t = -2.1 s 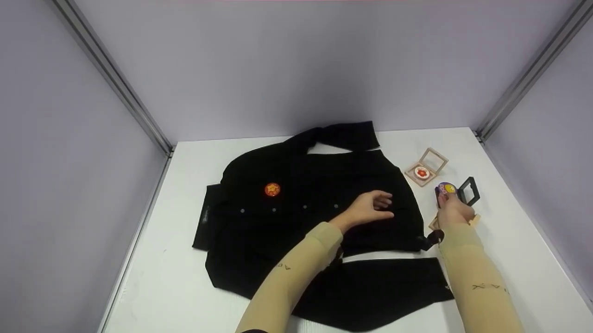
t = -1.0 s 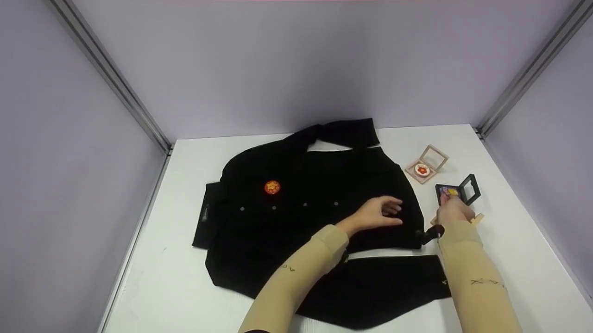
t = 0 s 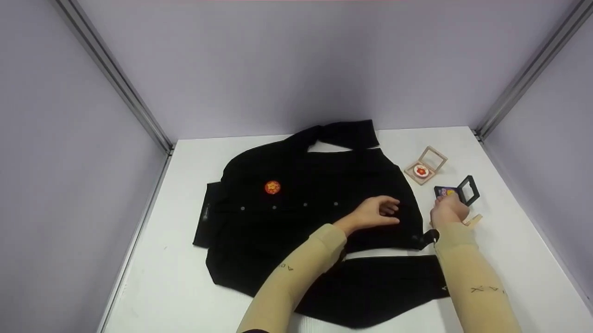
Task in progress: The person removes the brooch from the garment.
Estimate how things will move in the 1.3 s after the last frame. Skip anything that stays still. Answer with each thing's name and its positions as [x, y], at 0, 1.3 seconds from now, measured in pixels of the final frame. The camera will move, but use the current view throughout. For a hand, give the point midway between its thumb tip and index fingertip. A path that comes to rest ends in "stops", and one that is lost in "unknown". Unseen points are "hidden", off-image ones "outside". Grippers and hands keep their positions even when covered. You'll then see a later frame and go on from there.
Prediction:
left hand: [397, 212] [377, 196]

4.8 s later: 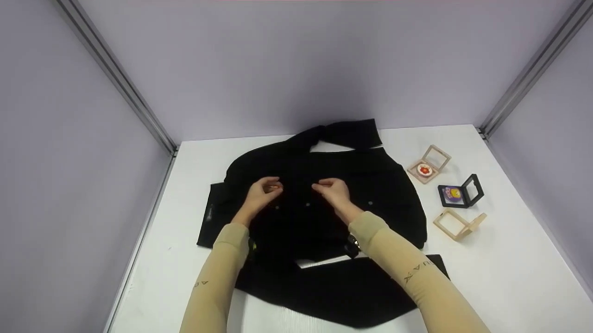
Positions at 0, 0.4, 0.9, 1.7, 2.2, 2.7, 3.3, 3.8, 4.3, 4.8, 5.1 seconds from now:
left hand: [278, 185] [268, 185] [262, 185] [263, 187] [265, 189] [269, 189] [267, 187] [268, 188] [268, 187] [266, 184] [266, 182]
right hand: [315, 184] [309, 182] [300, 180] [285, 184] [284, 187] [285, 187] [283, 188] [282, 187] [280, 186] [278, 183] [279, 181]

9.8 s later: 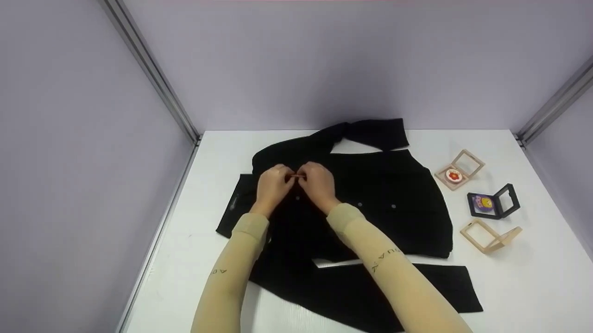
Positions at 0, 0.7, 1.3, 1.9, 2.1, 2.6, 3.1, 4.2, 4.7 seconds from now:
red and orange star brooch: [296, 176] [297, 174] [299, 170] [302, 167] [303, 169] [307, 170] [310, 171] [312, 174] [312, 176]
left hand: [291, 175] [291, 172] [293, 170] [295, 165] [296, 165] [299, 165] [303, 167] [306, 172] [308, 173]
right hand: [299, 176] [298, 172] [302, 169] [304, 165] [305, 165] [310, 165] [314, 168] [314, 173] [314, 175]

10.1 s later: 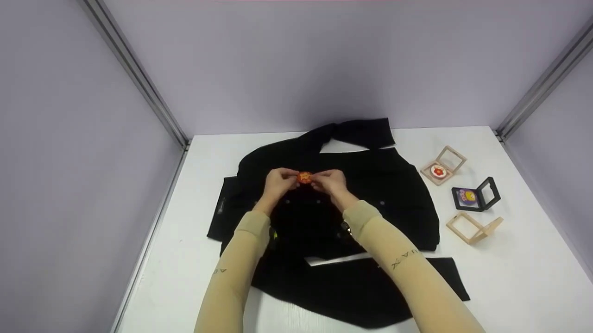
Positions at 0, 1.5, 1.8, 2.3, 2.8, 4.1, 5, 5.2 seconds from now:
red and orange star brooch: [305, 178] [321, 179] [324, 179] [334, 176] [347, 176] [385, 187] [404, 193] [409, 196]
left hand: [297, 177] [313, 179] [315, 179] [322, 177] [329, 178] [348, 184] [360, 190] [362, 192]
right hand: [310, 177] [326, 178] [329, 178] [339, 177] [353, 177] [390, 188] [412, 196] [417, 198]

